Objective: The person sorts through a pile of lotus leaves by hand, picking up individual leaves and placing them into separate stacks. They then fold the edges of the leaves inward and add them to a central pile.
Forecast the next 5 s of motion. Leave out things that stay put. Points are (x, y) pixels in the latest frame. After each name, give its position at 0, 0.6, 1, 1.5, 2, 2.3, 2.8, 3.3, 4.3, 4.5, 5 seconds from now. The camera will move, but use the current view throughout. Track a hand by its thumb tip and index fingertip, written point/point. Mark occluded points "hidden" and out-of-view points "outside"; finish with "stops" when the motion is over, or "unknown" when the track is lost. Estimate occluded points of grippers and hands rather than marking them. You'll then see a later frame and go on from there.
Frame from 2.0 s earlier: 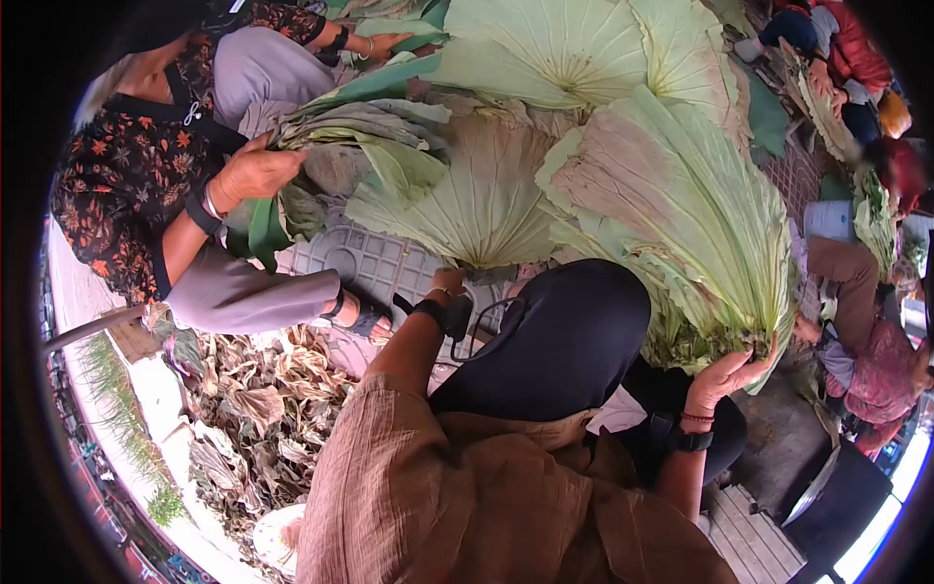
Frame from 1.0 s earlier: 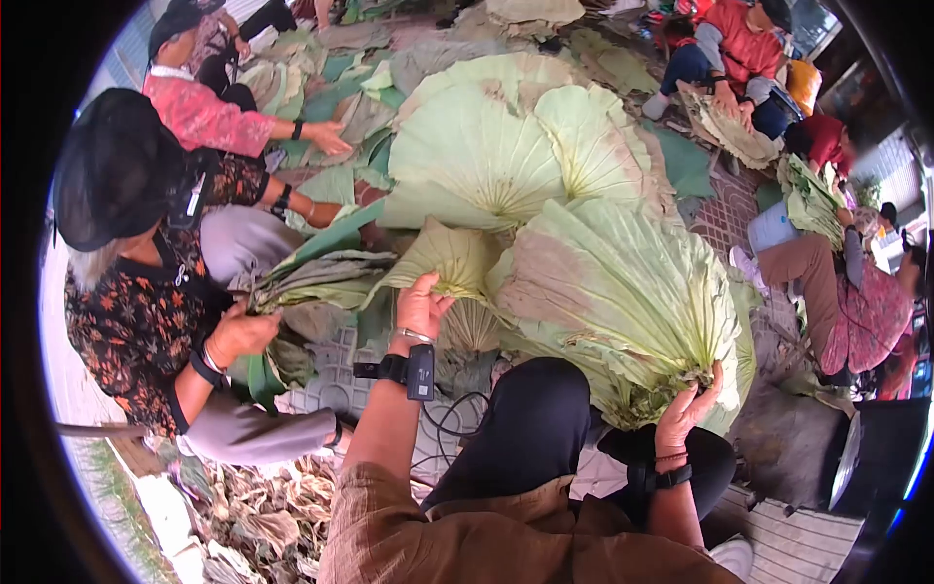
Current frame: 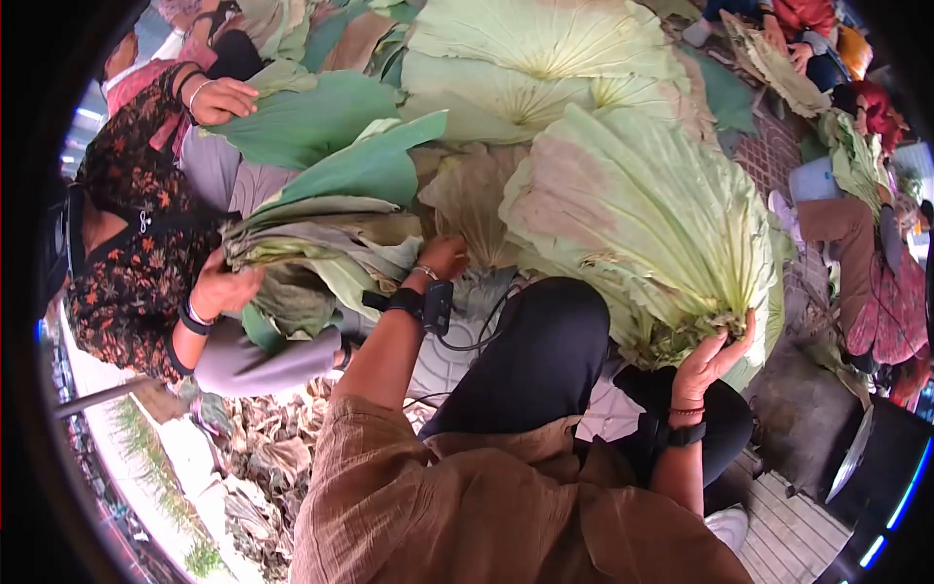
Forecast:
bundle of large green lotus leaves: (645, 234) (624, 226) (624, 218) (651, 223) (651, 216) (639, 212) (637, 212) (644, 215) (649, 215) (660, 220) (653, 226)
small tan dried lotus leaf: (474, 197) (475, 189) (464, 190) (481, 29) outside stops
crumpled tan lotus leaf: hidden hidden hidden (507, 168) (507, 168) (507, 168) (507, 168) (520, 164) (442, 95) outside (608, 2)
left hand: (466, 248)/(465, 247) (497, 280)/(492, 274) (493, 238)/(489, 238) (436, 36)/(435, 37) (483, 185)/(479, 183) (508, 205)/(495, 212) (505, 195)/(495, 199) (513, 171)/(502, 181) (428, 93)/(418, 87) (503, 8)/(504, 22) (447, 230)/(443, 229)

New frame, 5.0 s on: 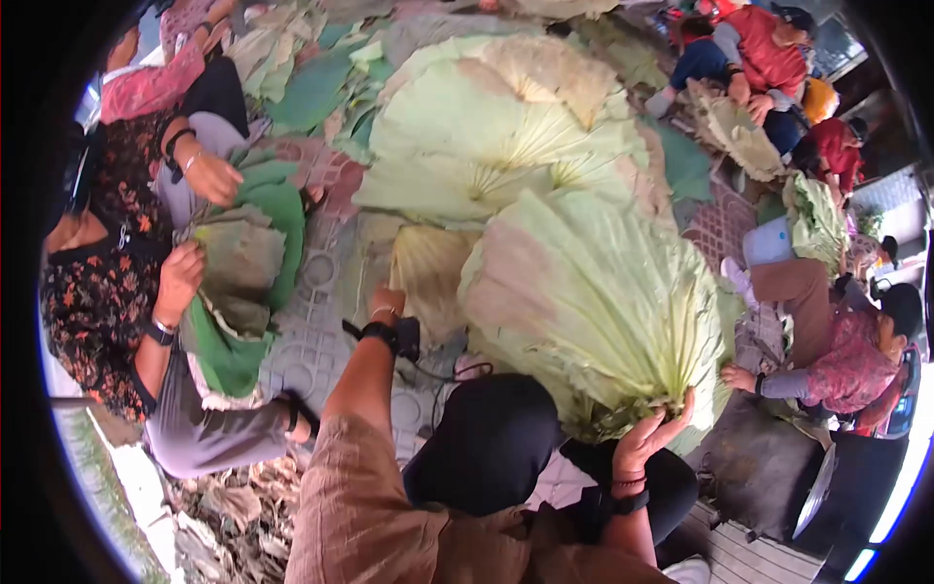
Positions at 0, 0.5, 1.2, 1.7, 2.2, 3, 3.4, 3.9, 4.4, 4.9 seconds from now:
bundle of large green lotus leaves: (595, 310) (576, 300) (605, 299) (590, 305) (567, 296) (594, 298) (621, 305) (589, 305) (569, 298) (576, 298)
yellowish ribbed lotus leaf: (432, 277) (429, 256) (516, 80) (501, 175) stops
brown dried lotus leaf: hidden hidden (438, 269) (438, 269) (405, 294) (420, 216) (526, 75) (519, 118) stops
olive and tan lotus leaf: hidden hidden hidden hidden hidden hidden (419, 272) (419, 272) (403, 260) (411, 259)
left hand: (400, 297)/(396, 295) (421, 283)/(392, 281) (509, 59)/(500, 55) (408, 289)/(408, 290) (388, 324)/(355, 338) (406, 207)/(403, 189) (492, 72)/(485, 72) (385, 328)/(382, 332) (393, 306)/(356, 320) (388, 262)/(379, 256)

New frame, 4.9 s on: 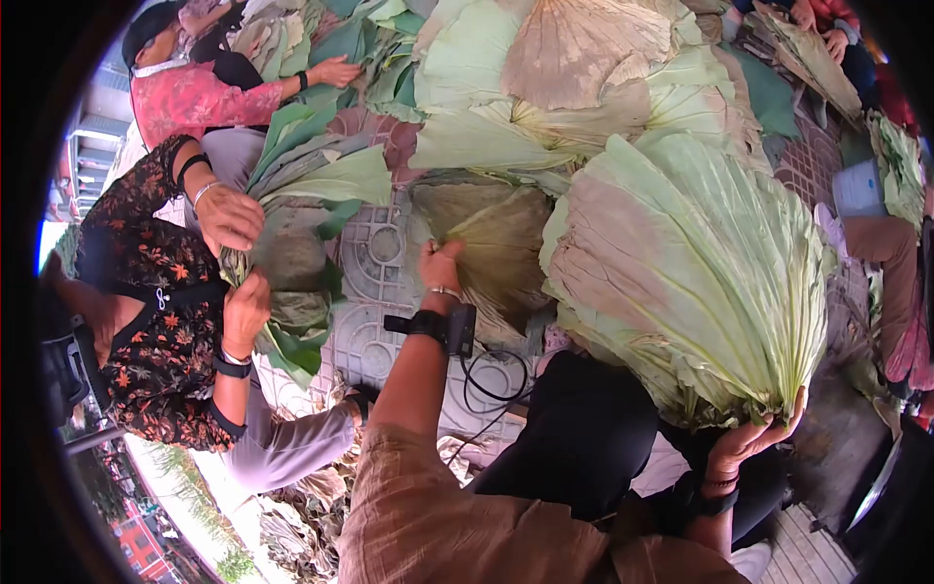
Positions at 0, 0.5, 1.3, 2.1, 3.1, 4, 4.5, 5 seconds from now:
bundle of large green lotus leaves: (686, 277) (703, 289) (698, 264) (715, 289) (676, 279) (673, 274) (674, 276) (692, 279)
olive and tan lotus leaf: (489, 241) (522, 247) (506, 60) stops
grey-green lotus leaf: hidden (513, 319) (459, 215) (521, 34) (651, 14) stops
grey and brown lotus leaf: hidden hidden hidden hidden (528, 301) (528, 301) (490, 259) (488, 211)
left hand: (462, 237)/(451, 230) (478, 144)/(472, 137) (483, 271)/(460, 240) (468, 17)/(460, 10) (508, 313)/(501, 307) (510, 249)/(494, 225) (495, 251)/(497, 240) (488, 178)/(468, 172)

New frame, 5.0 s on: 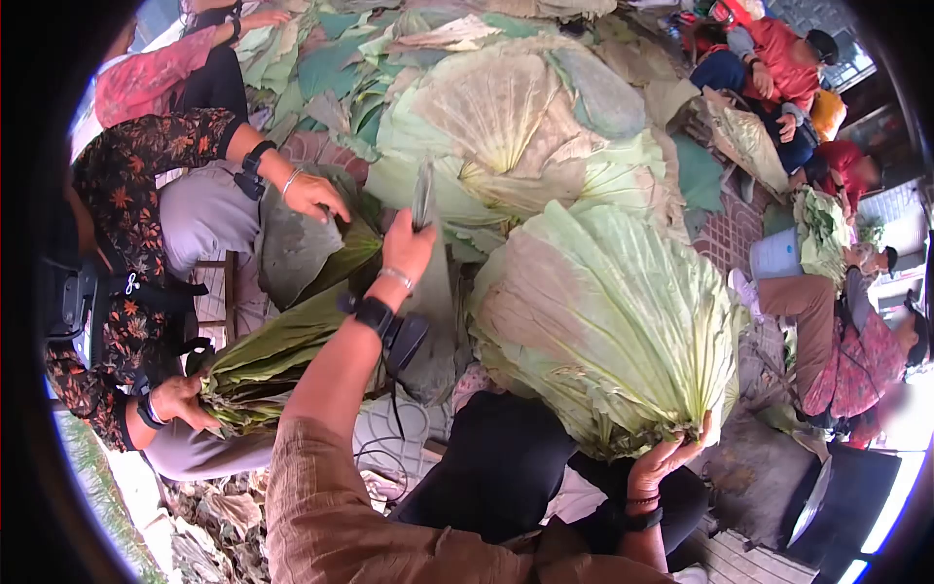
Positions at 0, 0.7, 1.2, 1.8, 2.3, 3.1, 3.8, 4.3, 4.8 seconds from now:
bundle of large green lotus leaves: (606, 324) (612, 340) (592, 324) (593, 323) (624, 326) (606, 333) (591, 327) (616, 325) (648, 340)
grey and brown lotus leaf: (428, 255) (516, 174) stops
grey lotus leaf with green centre: hidden (421, 299) (421, 299) (415, 280) (467, 232) (493, 119) stops
olive lotus leaf with pale underside: hidden hidden hidden hidden (462, 317) (462, 317) (432, 293) (437, 309) (573, 97)
left hand: (437, 224)/(420, 216) (425, 329)/(419, 326) (432, 309)/(427, 284) (426, 307)/(425, 298) (468, 162)/(463, 154) (418, 343)/(410, 330) (422, 310)/(416, 295) (415, 297)/(405, 297) (465, 232)/(461, 225)

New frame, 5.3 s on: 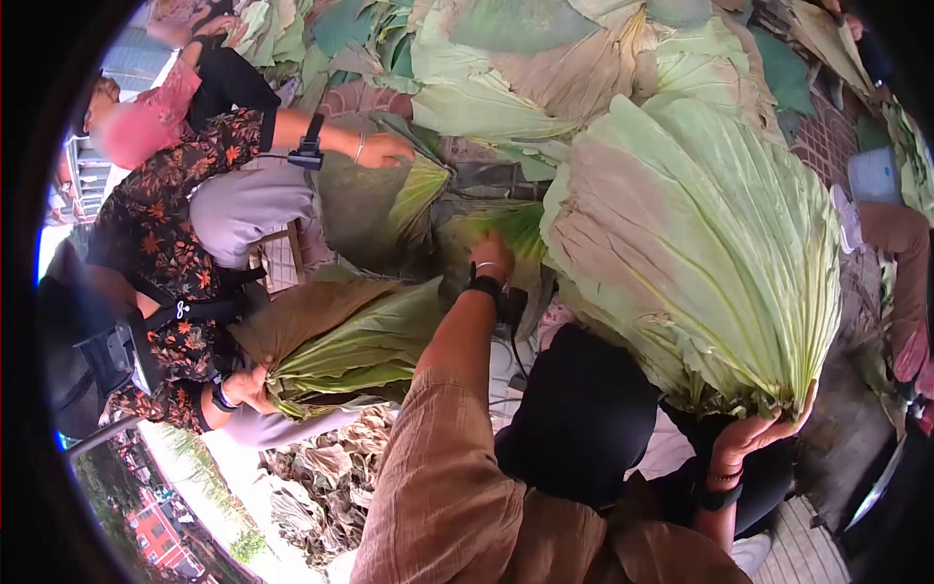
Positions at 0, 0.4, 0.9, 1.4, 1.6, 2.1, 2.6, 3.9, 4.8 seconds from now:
bundle of large green lotus leaves: (693, 255) (683, 256) (693, 256) (744, 277) (759, 285) (705, 268) (681, 250) (793, 302) (688, 263)
yellow-green and grey lotus leaf: (496, 237) (479, 247) (500, 280) outside outside outside outside outside hidden
dark green lotus leaf with tan underside: hidden hidden hidden (491, 280) (491, 280) (491, 280) (472, 260) outside outside
dark olive lotus leaf: hidden hidden hidden hidden hidden hidden hidden (513, 284) (493, 260)
left hand: (505, 253)/(498, 237) (525, 228)/(529, 205) (495, 253)/(487, 246) outside (510, 108)/(499, 97) (503, 296)/(498, 285) (529, 253)/(530, 240) (534, 157)/(529, 144) (538, 279)/(540, 257)

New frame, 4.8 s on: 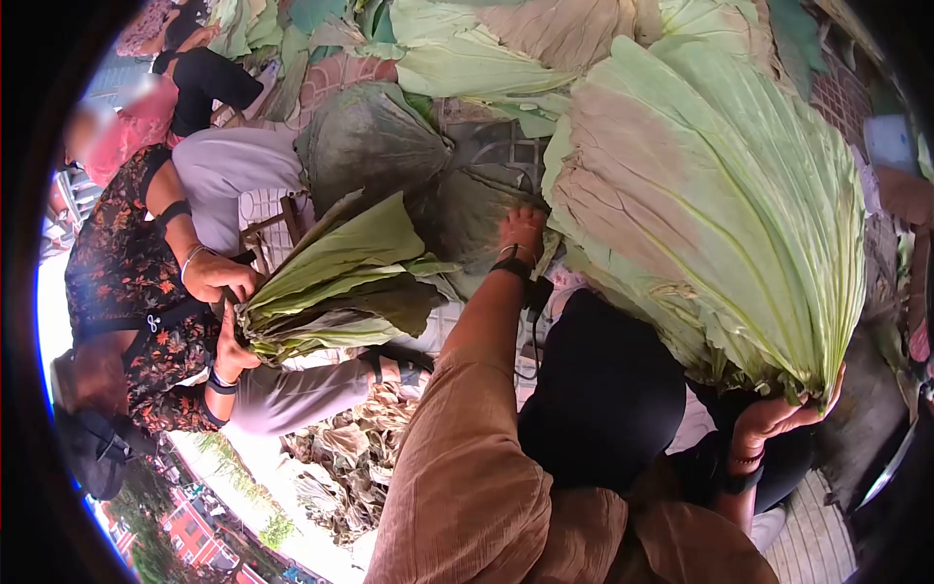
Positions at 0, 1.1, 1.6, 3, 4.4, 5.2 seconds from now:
bundle of large green lotus leaves: (708, 219) (789, 243) (753, 242) (832, 313) (843, 392) (845, 396)
dark green lotus leaf: hidden (508, 308) (476, 249) hidden hidden hidden
left hand: (537, 236)/(537, 212) outside (507, 247)/(503, 237) unknown
right hand: (812, 387)/(841, 370) (806, 393)/(841, 374) (809, 399)/(846, 379) (806, 407)/(847, 394) (802, 410)/(843, 404) (802, 418)/(848, 411)

